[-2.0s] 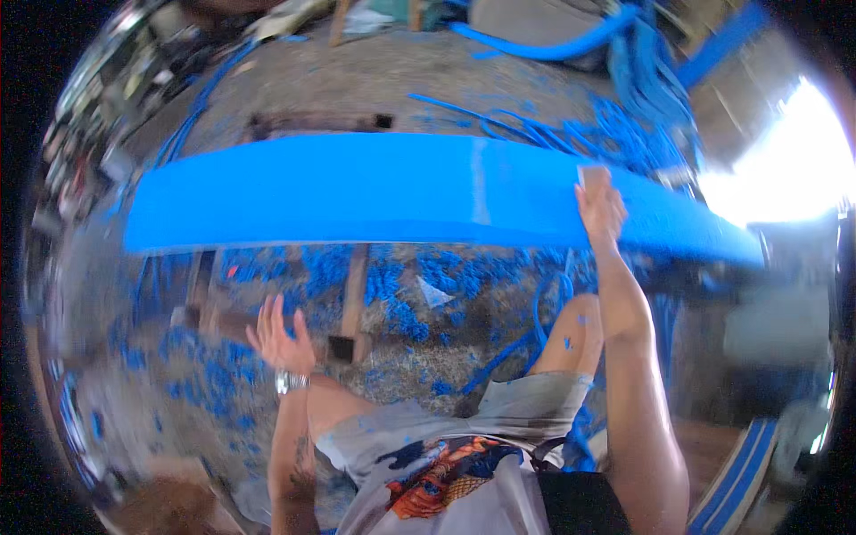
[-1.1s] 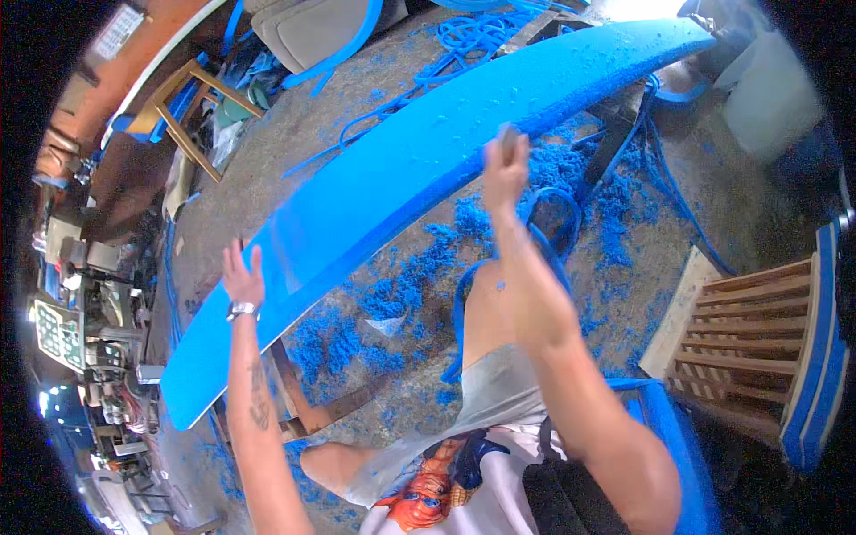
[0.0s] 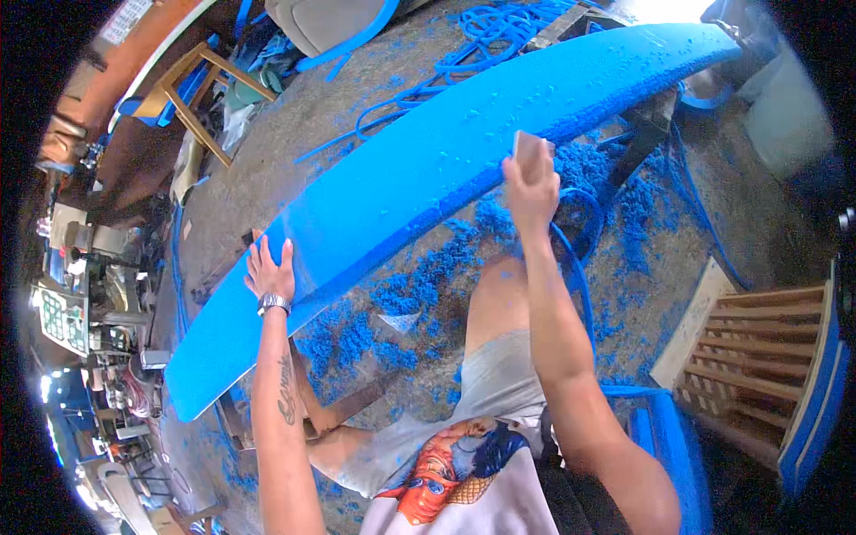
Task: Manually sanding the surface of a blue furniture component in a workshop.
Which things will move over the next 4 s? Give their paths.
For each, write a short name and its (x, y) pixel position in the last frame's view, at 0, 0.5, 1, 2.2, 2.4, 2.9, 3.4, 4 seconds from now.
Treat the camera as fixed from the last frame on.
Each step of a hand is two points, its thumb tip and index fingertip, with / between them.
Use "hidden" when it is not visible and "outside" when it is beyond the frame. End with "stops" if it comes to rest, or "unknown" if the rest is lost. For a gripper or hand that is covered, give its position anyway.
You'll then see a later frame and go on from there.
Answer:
small wooden sanding block: (530, 154) (526, 158) (475, 190) (484, 177) (373, 269) (366, 272) (416, 224) (392, 271)
right hand: (480, 179)/(488, 167) (506, 170)/(531, 167) (458, 190)/(475, 176) (465, 212)/(474, 194) (398, 256)/(397, 244) (382, 276)/(383, 239) (394, 261)/(402, 229) (385, 278)/(410, 246)

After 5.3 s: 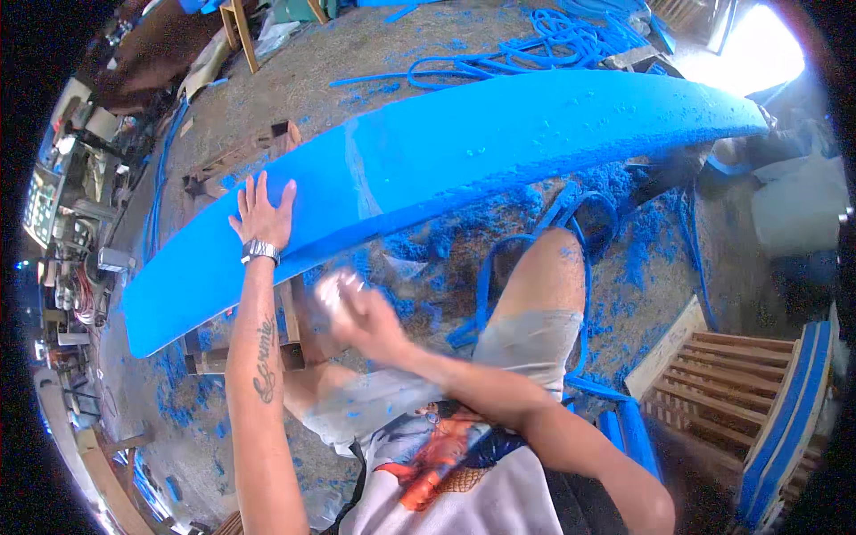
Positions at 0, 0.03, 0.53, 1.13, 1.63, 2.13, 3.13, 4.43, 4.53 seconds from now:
small wooden sanding block: (340, 296) (344, 303) (402, 256) (544, 168) (417, 234) (439, 236) (358, 279) (360, 298) (436, 277)
long blue foam-covered furniture panel: (391, 160) (391, 160) (391, 160) (391, 160) (361, 205) (376, 201) stops
left hand: (293, 186)/(261, 173) (293, 186)/(261, 173) (285, 192)/(253, 179) (299, 201)/(262, 187) (302, 186)/(286, 179) (310, 176)/(310, 174) (293, 166)/(281, 169) (281, 169)/(275, 176) (280, 170)/(275, 176)
right hand: (404, 234)/(440, 205) (399, 240)/(434, 205) (403, 279)/(421, 231) (517, 190)/(560, 166) (424, 244)/(449, 209) (425, 252)/(440, 225) (359, 292)/(384, 247) (373, 284)/(410, 255) (405, 284)/(450, 257)

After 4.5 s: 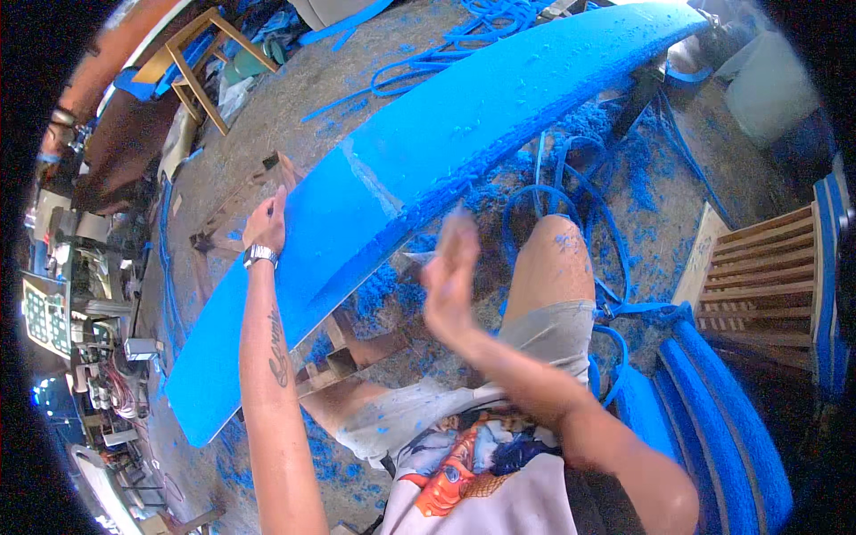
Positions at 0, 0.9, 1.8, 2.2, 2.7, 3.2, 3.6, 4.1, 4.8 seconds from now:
small wooden sanding block: (456, 234) (466, 211) (452, 195) (543, 130) (512, 157) (459, 211) (451, 220) (397, 295) (415, 270)
long blue foam-covered furniture panel: (380, 181) (378, 183) (388, 177) (387, 174) (374, 187) (392, 212) (399, 205) (413, 196) (406, 196)
left hand: (283, 191)/(278, 203) (284, 188)/(279, 200) (283, 186)/(281, 203) (278, 189)/(278, 206) (281, 200)/(273, 217) (307, 212)/(292, 228) (321, 219)/(306, 206) stops
right hand: (429, 249)/(463, 213) (426, 247)/(457, 213) (426, 231)/(456, 199) (520, 149)/(539, 141) (484, 187)/(518, 160) (438, 253)/(470, 211) (425, 257)/(454, 221) (404, 300)/(413, 261) (409, 279)/(442, 251)

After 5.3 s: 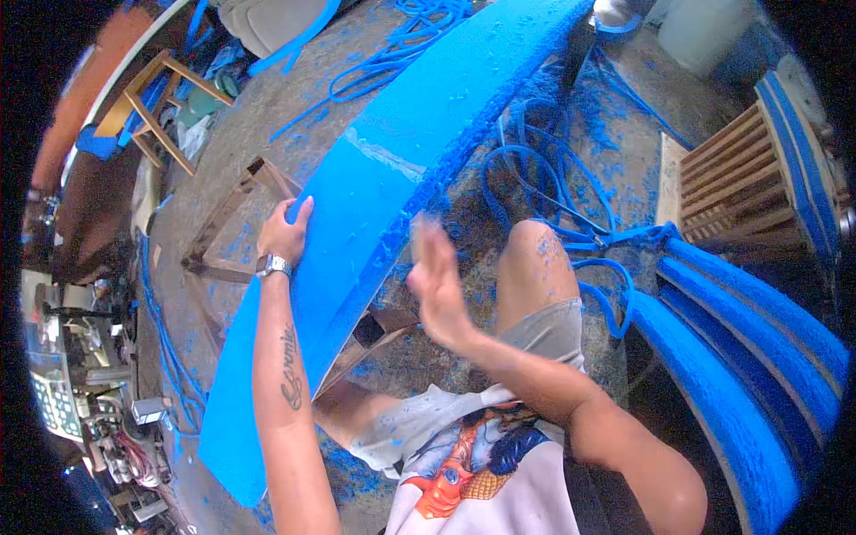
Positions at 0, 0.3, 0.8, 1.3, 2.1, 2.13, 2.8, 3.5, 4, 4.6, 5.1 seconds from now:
small wooden sanding block: (424, 241) (402, 268) (449, 256) (482, 241) (462, 192) (443, 194) (425, 213) (358, 332) (407, 217) (360, 322) (427, 227)
long blue foam-covered furniture panel: (380, 170) (374, 171) (372, 172) (384, 153) (373, 171) (371, 170) (374, 175) (378, 180) stops
left hand: (309, 201)/(291, 202) (305, 203)/(288, 204) (308, 200)/(294, 189) (426, 195)/(428, 185) (330, 212)/(302, 182) (320, 217)/(291, 194) unknown
right hand: (410, 257)/(428, 218) (398, 260)/(422, 223) (433, 274)/(449, 242) (471, 257)/(485, 238) (424, 236)/(461, 196) (411, 240)/(446, 198) (407, 257)/(431, 207) (373, 339)/(367, 288) (381, 285)/(395, 240) (367, 337)/(373, 289) (397, 277)/(419, 244)

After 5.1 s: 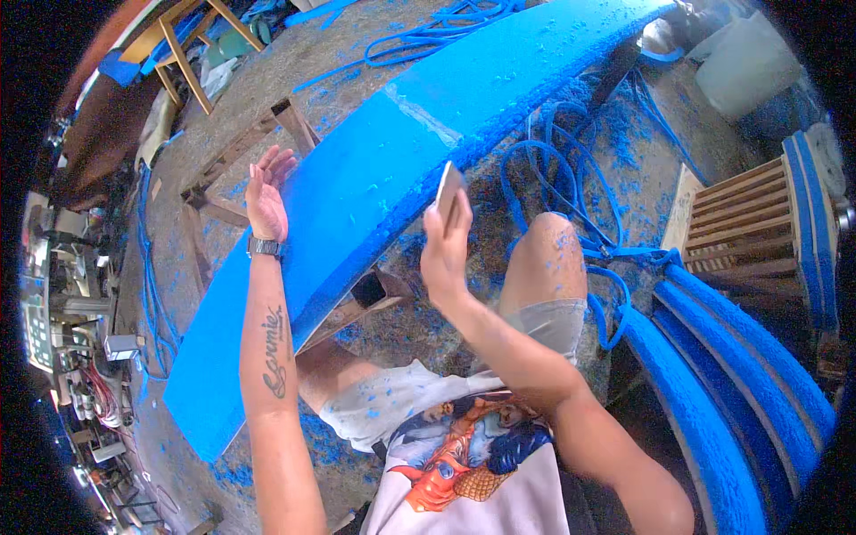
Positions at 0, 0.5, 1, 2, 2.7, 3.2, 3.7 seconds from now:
small wooden sanding block: (449, 195) (415, 212) (356, 296) (396, 250) (398, 224) (329, 323) (353, 252)
long blue foam-covered furniture panel: (411, 139) (404, 137) (390, 145) (392, 155) (386, 157) (388, 152) (404, 140)
left hand: (251, 167)/(277, 147) (254, 170)/(275, 156) (257, 175)/(271, 167) (289, 205)/(278, 194) (293, 201)/(283, 189) (295, 202)/(285, 188) (286, 201)/(277, 191)
right hand: (410, 239)/(436, 211) (398, 234)/(428, 216) (357, 294)/(387, 251) (389, 265)/(411, 215) (387, 264)/(388, 228) (346, 302)/(350, 269) (352, 273)/(352, 235)

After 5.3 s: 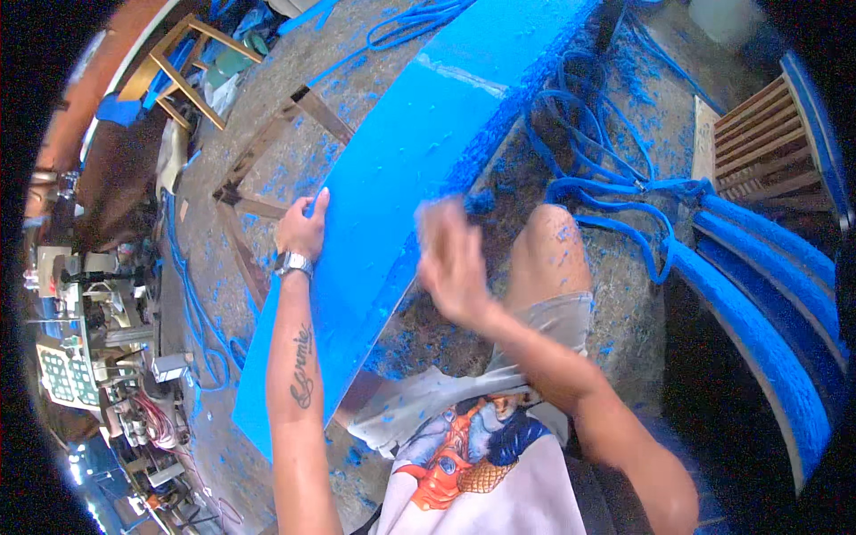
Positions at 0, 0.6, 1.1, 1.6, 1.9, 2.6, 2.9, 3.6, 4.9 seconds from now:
small wooden sanding block: (440, 227) (476, 204) (456, 211) (400, 327) (443, 229) (449, 205) (397, 317) (393, 329) (477, 293)
long blue foam-covered furniture panel: (439, 110) (444, 110) (445, 108) (446, 108) (448, 109) (455, 113) (457, 109) (442, 122) (469, 165)
left hand: (325, 192)/(310, 202) (324, 190)/(313, 199) (328, 188)/(315, 197) (333, 187)/(317, 192) (336, 183)/(321, 189) (333, 178)/(329, 180) (333, 179)/(330, 182) (324, 189)/(318, 190) (416, 182)/(383, 161)
right hand: (430, 253)/(453, 206) (421, 302)/(416, 270) (431, 254)/(466, 215) (404, 334)/(407, 285) (420, 279)/(443, 229) (426, 270)/(439, 222) (418, 319)/(407, 264) (412, 350)/(399, 305) (463, 314)/(485, 266)

